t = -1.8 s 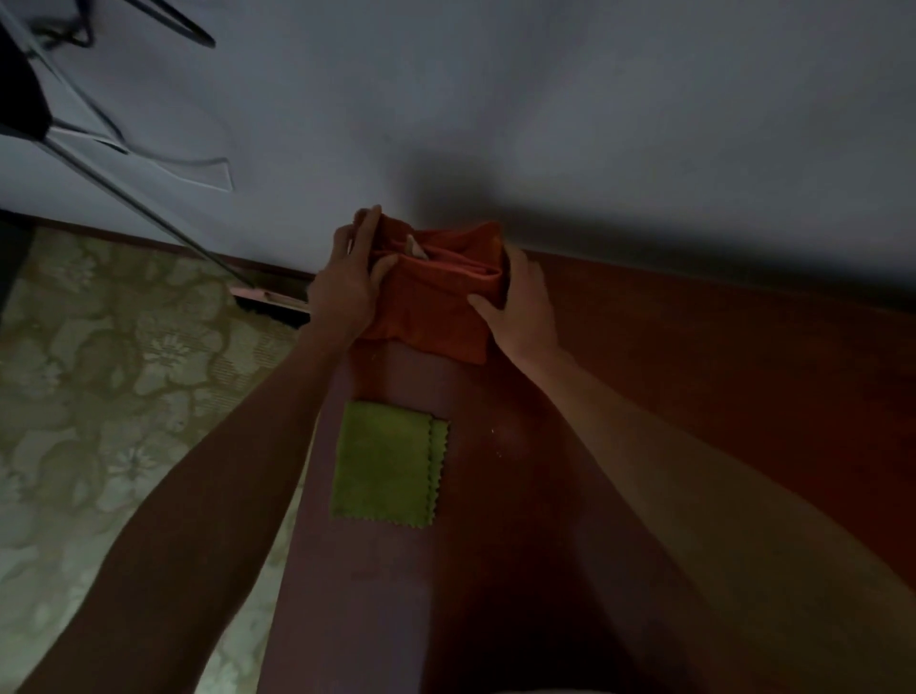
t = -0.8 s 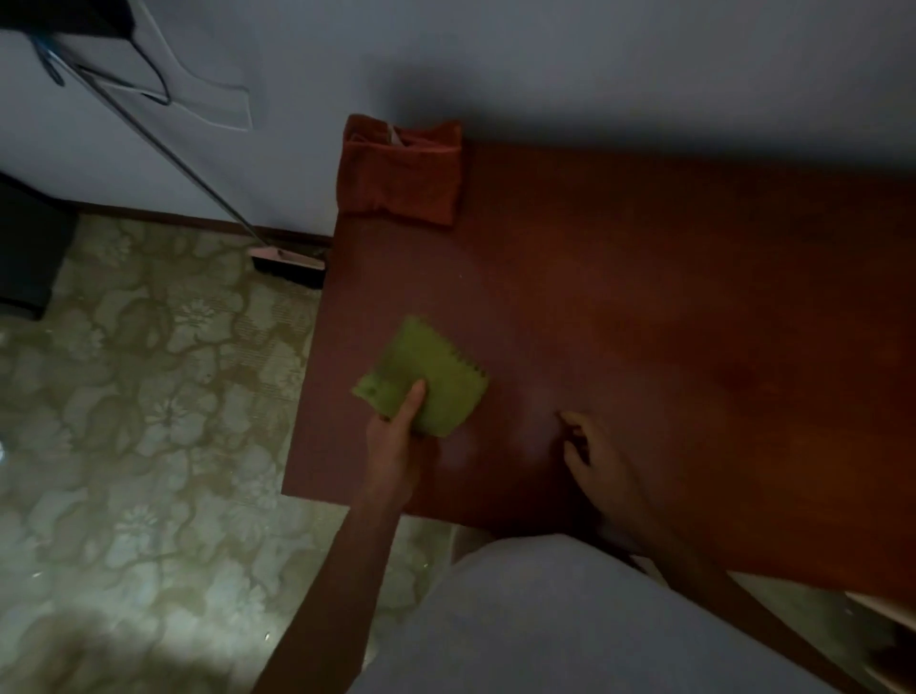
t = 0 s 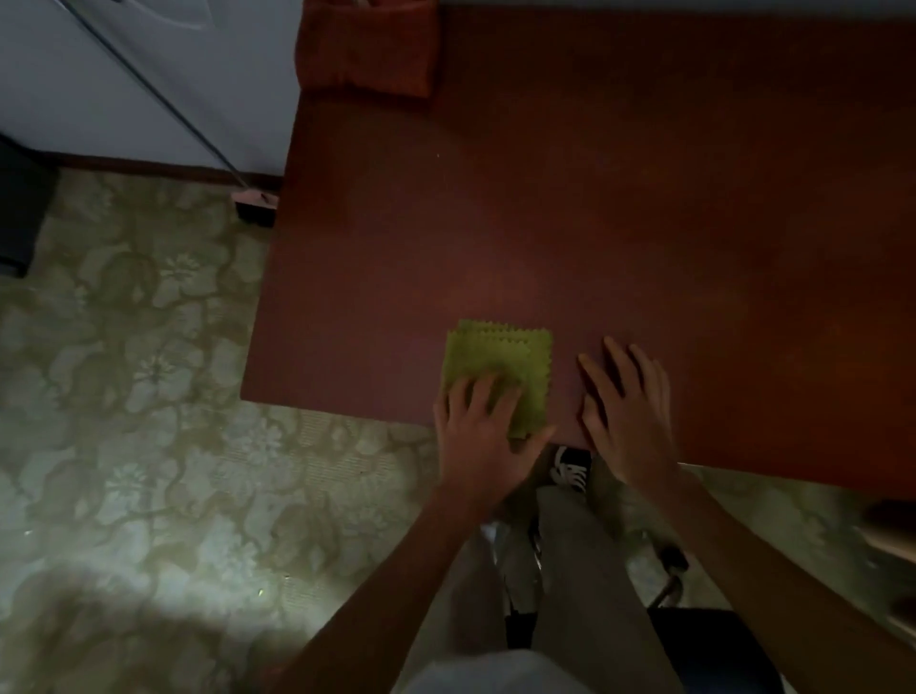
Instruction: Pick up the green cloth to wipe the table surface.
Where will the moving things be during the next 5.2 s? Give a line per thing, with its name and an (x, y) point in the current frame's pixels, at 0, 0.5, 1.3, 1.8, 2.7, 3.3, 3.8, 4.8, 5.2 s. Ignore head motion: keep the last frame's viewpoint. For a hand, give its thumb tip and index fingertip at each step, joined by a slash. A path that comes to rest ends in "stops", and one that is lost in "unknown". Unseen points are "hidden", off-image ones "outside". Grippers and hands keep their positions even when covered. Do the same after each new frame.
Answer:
green cloth: (497, 375) (290, 314) (304, 310) (518, 287) (623, 268) (830, 404) (583, 265) (583, 363) (880, 352)
left hand: (538, 423)/(512, 393) (317, 323)/(296, 292) (326, 317)/(302, 289) (534, 310)/(531, 274) (646, 295)/(631, 255) (854, 444)/(857, 398) (612, 280)/(582, 249) (612, 380)/(585, 347) (889, 392)/(894, 348)
right hand: (592, 394)/(589, 357) (625, 376)/(630, 338) (635, 374)/(633, 336) (637, 376)/(632, 339) outside outside outside outside outside

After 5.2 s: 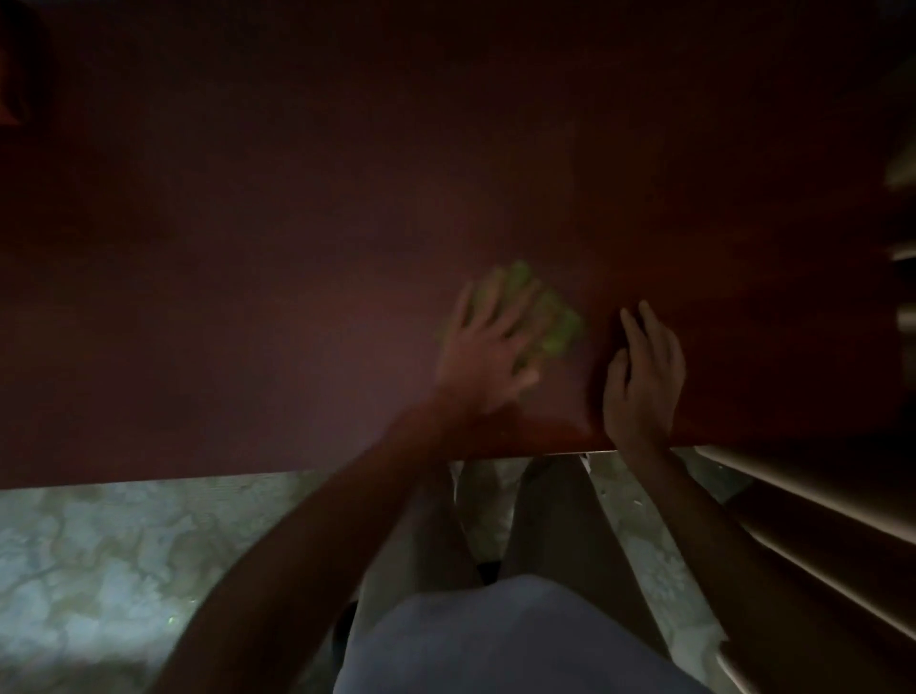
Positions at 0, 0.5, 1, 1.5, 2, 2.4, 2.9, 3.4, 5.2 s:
green cloth: (518, 321) (507, 396) (561, 207) (613, 381) (610, 231) (745, 387) (853, 265) (794, 219) outside
left hand: (531, 358)/(540, 311) (532, 424)/(531, 378) (583, 238)/(579, 190) (645, 402)/(635, 351) (639, 252)/(620, 208) (775, 430)/(776, 379) (896, 306)/(887, 259) (827, 252)/(834, 201) (687, 25)/outside
right hand: (625, 349)/(632, 312) (818, 375)/(851, 342) (819, 374)/(852, 343) (807, 377)/(844, 343) (850, 384)/(884, 349) (864, 381)/(886, 355) outside outside (894, 192)/(880, 203)

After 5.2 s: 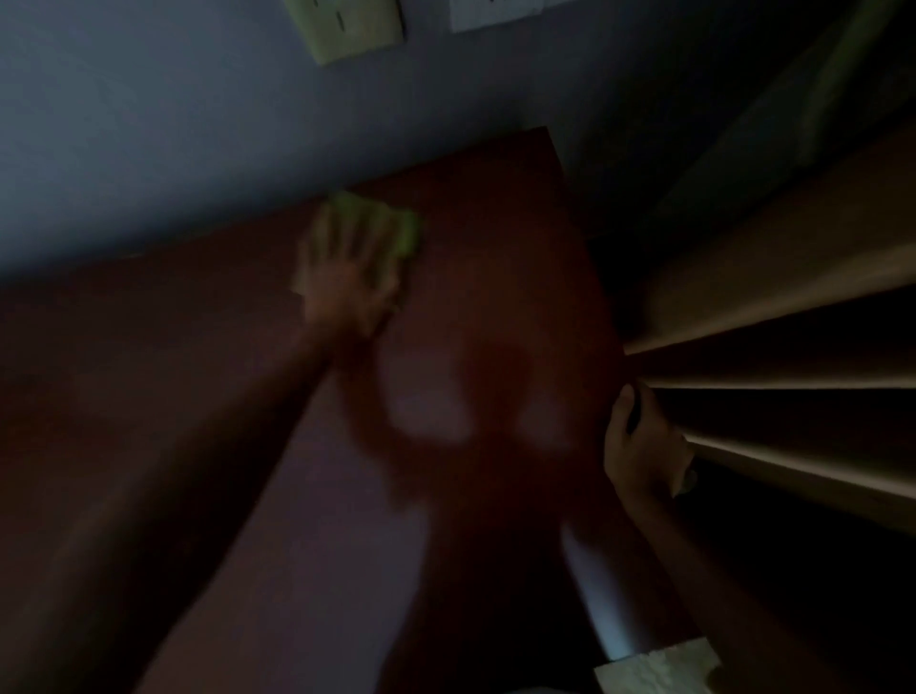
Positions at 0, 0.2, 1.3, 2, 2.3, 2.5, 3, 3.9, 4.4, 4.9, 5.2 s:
green cloth: (364, 243) (308, 277) (406, 506) (49, 510) (19, 511) outside outside (132, 471) outside (88, 345) outside
left hand: (399, 269)/(392, 231) (352, 282)/(331, 246) (435, 548)/(432, 499) (91, 520)/(81, 480) (44, 538)/(48, 489) outside (10, 566)/(33, 509) (153, 504)/(152, 454) outside (117, 369)/(107, 324) outside
right hand: (632, 391)/(639, 383) (627, 390)/(634, 385) (507, 435)/(530, 391) (174, 469)/(163, 424) (170, 467)/(161, 421) (165, 463)/(162, 419) (161, 462)/(161, 418) (168, 470)/(161, 420) (173, 467)/(159, 419) (170, 462)/(158, 421) (319, 381)/(327, 333)

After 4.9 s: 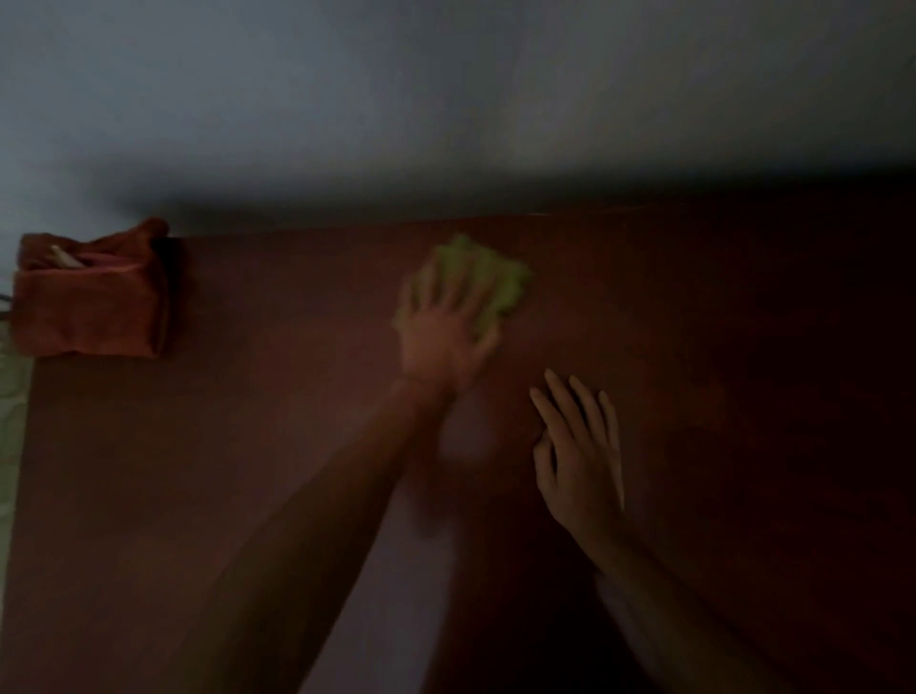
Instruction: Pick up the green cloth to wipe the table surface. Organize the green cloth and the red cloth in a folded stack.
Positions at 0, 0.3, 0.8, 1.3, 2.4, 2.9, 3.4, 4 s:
green cloth: (467, 292) (253, 297) (795, 270) (426, 269) hidden (809, 618) outside outside
left hand: (490, 323)/(487, 275) (294, 304)/(259, 283) (825, 312)/(815, 276) (470, 277)/(431, 260) unknown
right hand: (547, 434)/(536, 388) (743, 394)/(756, 345) (908, 400)/outside (908, 401)/outside unknown

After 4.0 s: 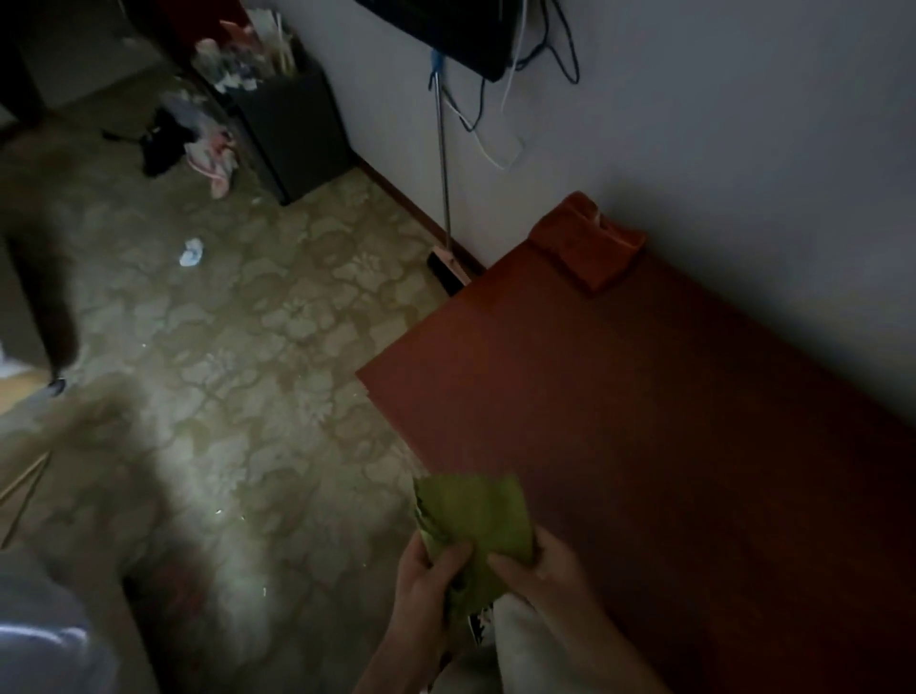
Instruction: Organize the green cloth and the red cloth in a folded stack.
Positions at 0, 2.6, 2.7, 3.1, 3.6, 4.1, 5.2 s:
red cloth: (587, 242) hidden hidden (724, 196) (664, 213) (597, 226) (588, 245)
green cloth: (474, 532) hidden hidden (597, 262) (517, 336) (519, 322) (519, 322)

